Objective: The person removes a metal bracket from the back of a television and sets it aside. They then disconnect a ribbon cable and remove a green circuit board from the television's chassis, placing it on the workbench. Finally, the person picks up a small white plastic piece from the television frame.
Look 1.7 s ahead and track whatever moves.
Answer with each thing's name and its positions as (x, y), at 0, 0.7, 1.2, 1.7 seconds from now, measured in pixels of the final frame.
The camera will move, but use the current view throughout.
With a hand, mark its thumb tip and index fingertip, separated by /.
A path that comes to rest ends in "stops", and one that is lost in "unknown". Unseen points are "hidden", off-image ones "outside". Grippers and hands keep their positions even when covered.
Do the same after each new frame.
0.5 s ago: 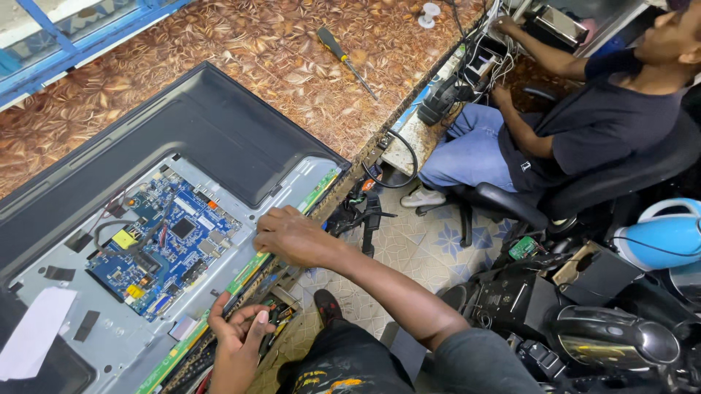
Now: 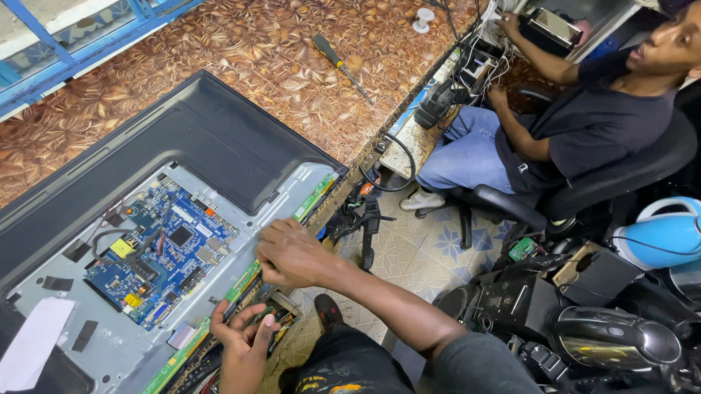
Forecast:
long green circuit board strip: (243, 281) (216, 313) stops
right hand: (269, 262)/(270, 260) (272, 269)/(274, 267) (274, 259)/(268, 251) (260, 258)/(257, 251)

